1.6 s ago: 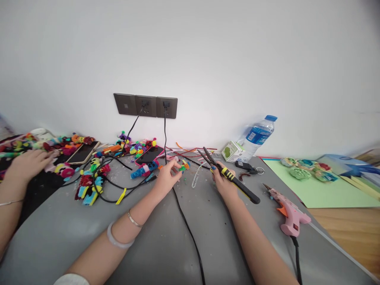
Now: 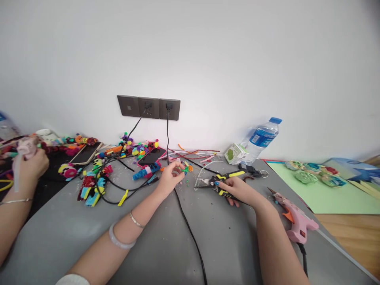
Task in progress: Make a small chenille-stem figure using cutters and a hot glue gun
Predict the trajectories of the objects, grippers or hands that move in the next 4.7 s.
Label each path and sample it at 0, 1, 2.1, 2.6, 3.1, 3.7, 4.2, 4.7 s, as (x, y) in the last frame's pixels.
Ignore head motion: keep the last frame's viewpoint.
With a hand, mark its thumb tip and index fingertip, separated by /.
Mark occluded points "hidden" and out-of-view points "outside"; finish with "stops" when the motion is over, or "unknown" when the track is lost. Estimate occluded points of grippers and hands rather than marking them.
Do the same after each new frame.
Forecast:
black and yellow cutters: (220, 184) (216, 188) (209, 192) stops
green and orange chenille figure: (187, 169) (187, 168) (195, 178) (194, 182) (192, 175) (188, 169) (187, 167) (191, 162)
left hand: (186, 175)/(183, 171) (187, 173)/(183, 170) (187, 180)/(191, 181) (189, 181)/(193, 183) (186, 177)/(189, 176) (185, 172)/(183, 171) (184, 171)/(181, 169) (194, 167)/(186, 163)
right hand: (213, 183)/(225, 195) (211, 184)/(224, 193) (201, 176)/(198, 173) (197, 179)/(199, 182) (222, 162)/(218, 167) (220, 163)/(223, 158) (225, 164)/(222, 160) (210, 158)/(207, 156)

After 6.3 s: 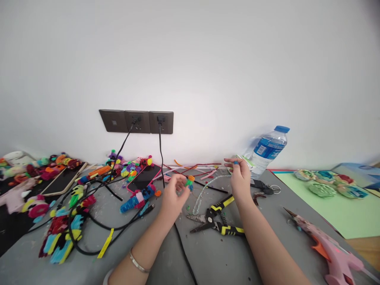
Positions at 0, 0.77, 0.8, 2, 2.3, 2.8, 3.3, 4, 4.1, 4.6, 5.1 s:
green and orange chenille figure: (189, 182) (183, 175) (185, 178) (192, 197) stops
pink chenille stem: (208, 175) (208, 175) (206, 176) (196, 179) (197, 184) (200, 186) (246, 151) (192, 177) (192, 178) (200, 174) (189, 172)
left hand: (186, 188)/(185, 181) (181, 181)/(179, 182) (183, 183)/(181, 183) (187, 190)/(188, 182) (187, 188)/(189, 184) (198, 197)/(198, 200) (180, 180)/(181, 177) (181, 178)/(178, 175) (180, 177)/(178, 176) (188, 183)/(184, 182) (180, 182)/(179, 181)
right hand: (233, 162)/(229, 162) (215, 176)/(207, 174) (214, 177)/(207, 175) (200, 178)/(196, 179) (195, 184)/(194, 185) (201, 174)/(200, 177) (253, 156)/(255, 157) (197, 175)/(199, 176) (197, 175)/(199, 176) (202, 173)/(202, 174) (244, 180)/(247, 183)

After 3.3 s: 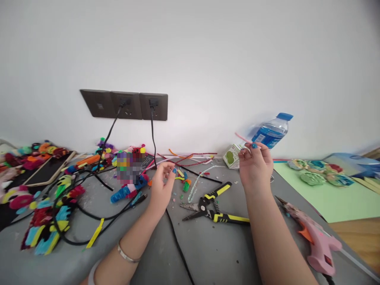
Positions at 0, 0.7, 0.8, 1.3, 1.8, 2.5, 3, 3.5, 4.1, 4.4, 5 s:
pink chenille stem: (245, 139) (186, 167) (186, 167) (195, 164) (182, 161) (176, 163) (182, 162) (181, 173) (180, 188) stops
short yellow chenille piece: (179, 178) (179, 178) (179, 178) (179, 178) (179, 178) (179, 178) (177, 175) (186, 178) (185, 174) (179, 170) (186, 174)
left hand: (173, 170)/(174, 167) (175, 167)/(172, 165) (173, 167)/(171, 166) (181, 173)/(178, 172) (173, 172)/(172, 171) (172, 172)/(173, 170) (172, 174)/(175, 170) (183, 177)/(185, 180) (187, 177)/(185, 180) (179, 169)/(179, 170) (188, 176)/(186, 182)
right hand: (251, 144)/(253, 146) (191, 164)/(193, 166) (191, 165)/(193, 166) (196, 163)/(196, 164) (239, 169)/(241, 172) (182, 179)/(180, 181) (185, 176)/(182, 177) (191, 172)/(186, 174) (189, 169)/(189, 169) (185, 171)/(187, 174) (190, 169)/(189, 170)

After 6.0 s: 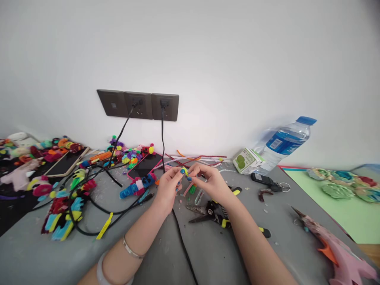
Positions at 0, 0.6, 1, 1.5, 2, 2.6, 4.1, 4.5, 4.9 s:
short yellow chenille piece: (185, 171) (194, 176) (194, 175) (186, 170) (196, 180) (190, 173) (188, 177) (192, 174) (201, 171)
left hand: (187, 169)/(185, 173) (195, 176)/(194, 179) (196, 178)/(194, 181) (189, 171)/(187, 173) (200, 182)/(197, 184) (192, 174)/(187, 179) (190, 175)/(184, 181) (192, 175)/(192, 181) (195, 186)/(198, 192)
right hand: (190, 176)/(193, 179) (199, 172)/(198, 174) (197, 172)/(196, 173) (192, 172)/(193, 174) (198, 173)/(195, 174) (195, 173)/(195, 176) (190, 175)/(187, 174) (193, 174)/(191, 174) (200, 169)/(197, 169)

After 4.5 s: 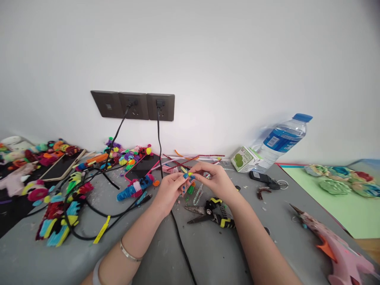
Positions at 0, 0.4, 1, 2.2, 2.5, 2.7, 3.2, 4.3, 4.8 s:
pink hot glue gun: (336, 249) (336, 249) (336, 249) (336, 249) (336, 249) (336, 249) (336, 249) (336, 249) (339, 242)
green and orange chenille figure: (191, 190) (191, 188) (192, 186) (191, 177) stops
short yellow chenille piece: (189, 174) (198, 171) (198, 169) (195, 172) (194, 173) (194, 173) (194, 173) (192, 189) (192, 189)
left hand: (190, 175)/(189, 182) (194, 186)/(196, 193) (191, 191)/(192, 189) (190, 184)/(188, 180) (188, 182)/(186, 179) (187, 181)/(184, 177) (188, 182)/(185, 178) (192, 181)/(184, 178) (193, 179)/(186, 179)
right hand: (191, 174)/(189, 175) (198, 169)/(195, 169) (200, 168)/(197, 168) (196, 169)/(197, 173) (196, 171)/(196, 174) (195, 172)/(196, 175) (195, 172)/(196, 175) (208, 172)/(210, 178) unknown

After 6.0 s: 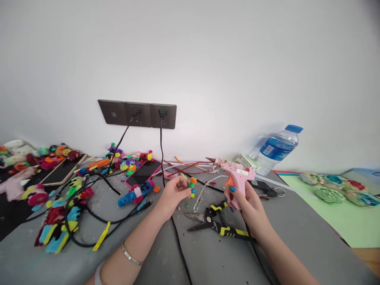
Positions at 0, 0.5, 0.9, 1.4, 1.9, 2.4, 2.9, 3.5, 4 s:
pink hot glue gun: (237, 174) (238, 182) (236, 181) (232, 182) (227, 186) stops
green and orange chenille figure: (192, 184) (191, 181) (187, 178) stops
left hand: (195, 191)/(185, 188) (194, 184)/(187, 184) (192, 182)/(182, 181) (192, 183)/(186, 177) (192, 185)/(186, 180) (189, 184)/(185, 180) stops
right hand: (230, 185)/(230, 188) (230, 187)/(224, 201) (228, 188)/(224, 200) (229, 188)/(219, 197) (224, 194)/(222, 214) (221, 197)/(221, 219) (222, 196)/(222, 217) (223, 195)/(222, 214) (222, 196)/(225, 220)

